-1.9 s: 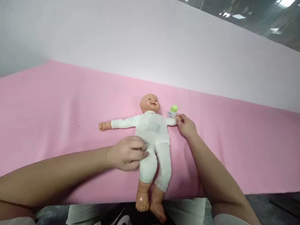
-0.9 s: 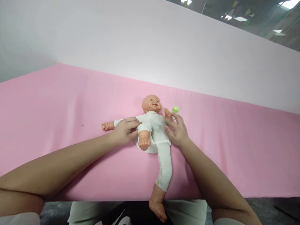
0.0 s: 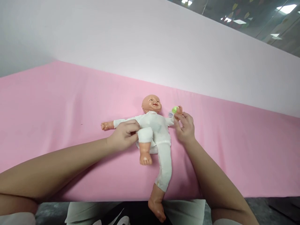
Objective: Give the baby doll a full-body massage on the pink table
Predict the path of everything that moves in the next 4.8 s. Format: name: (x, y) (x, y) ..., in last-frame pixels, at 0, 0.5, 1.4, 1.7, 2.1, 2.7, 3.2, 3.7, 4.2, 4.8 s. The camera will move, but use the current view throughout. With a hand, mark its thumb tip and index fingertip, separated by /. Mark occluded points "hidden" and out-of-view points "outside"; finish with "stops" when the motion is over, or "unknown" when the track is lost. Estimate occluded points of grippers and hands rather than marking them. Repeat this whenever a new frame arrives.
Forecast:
baby doll with white cloth body: (155, 134) (154, 134) (153, 133) (153, 135) (153, 134) (153, 135) (150, 134) (147, 131) stops
left hand: (139, 134)/(138, 137) (138, 130)/(137, 133) (139, 138)/(136, 143) (139, 128)/(134, 132) (138, 140)/(137, 144) (145, 167)/(137, 169) (143, 132)/(136, 133) (142, 127)/(137, 116) (140, 128)/(134, 111) (139, 130)/(146, 123)
right hand: (174, 121)/(174, 116) (165, 127)/(163, 120) (179, 118)/(178, 114) (160, 130)/(157, 125) (176, 119)/(175, 114) (179, 119)/(180, 116) (163, 129)/(159, 128) (154, 149)/(153, 128) (146, 167)/(137, 163) (158, 139)/(154, 127)

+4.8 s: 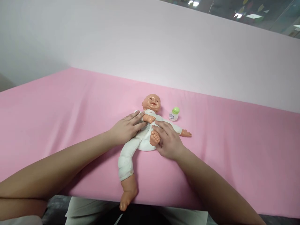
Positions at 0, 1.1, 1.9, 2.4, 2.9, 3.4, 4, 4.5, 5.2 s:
left hand: (139, 130)/(146, 124) (140, 125)/(133, 109) (139, 127)/(145, 116) (139, 124)/(133, 112) (139, 123)/(129, 118) (137, 128)/(142, 116) (136, 125)/(131, 116) (137, 125)/(131, 117) (136, 127)/(143, 115)
right hand: (156, 140)/(151, 127) (136, 198)/(137, 181) (149, 147)/(150, 132) (136, 201)/(143, 177) (135, 200)/(139, 177) (150, 147)/(147, 138) (141, 178)/(143, 159) (137, 191)/(142, 179) (149, 142)/(147, 135)

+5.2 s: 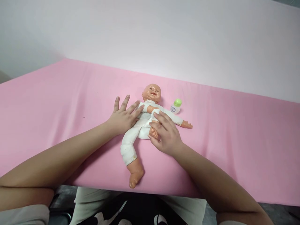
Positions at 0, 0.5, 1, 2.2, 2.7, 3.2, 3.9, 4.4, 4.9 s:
left hand: (137, 120)/(144, 107) (137, 117)/(132, 106) (138, 117)/(130, 112) (138, 117)/(131, 105) (138, 118)/(130, 107) (137, 119)/(144, 106) (138, 117)/(132, 110) (137, 118)/(134, 106) (136, 119)/(145, 107)
right hand: (151, 134)/(149, 126) (145, 164)/(146, 150) (139, 187)/(143, 171) (143, 179)/(146, 165) (141, 181)/(144, 170) (149, 140)/(145, 131) (140, 185)/(145, 167) (138, 184)/(141, 166) (151, 133)/(150, 122)

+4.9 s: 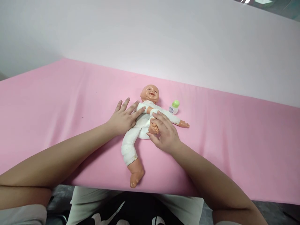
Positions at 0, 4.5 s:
left hand: (135, 119)/(144, 108) (135, 102)/(136, 103)
right hand: (149, 133)/(148, 123) (159, 126)/(161, 125)

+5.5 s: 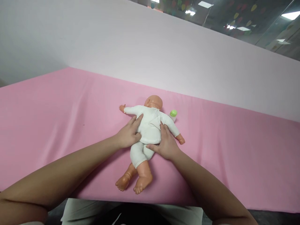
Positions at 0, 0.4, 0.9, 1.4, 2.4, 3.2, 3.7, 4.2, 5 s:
baby doll with white cloth body: (150, 130) (152, 129) (152, 129) (152, 127) (152, 132) (152, 132) (151, 137) stops
left hand: (139, 134)/(142, 114) (150, 144)/(146, 122) (143, 148)/(146, 121) (148, 144)/(151, 140) (148, 136)/(151, 136) (148, 137)/(153, 128) (148, 138)/(154, 131) (149, 137)/(151, 125) (148, 141)/(149, 119)

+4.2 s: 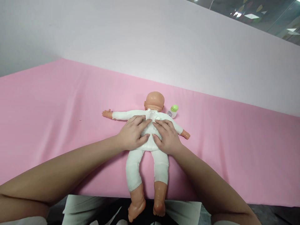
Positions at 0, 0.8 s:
left hand: (148, 134)/(151, 121) (148, 138)/(149, 115)

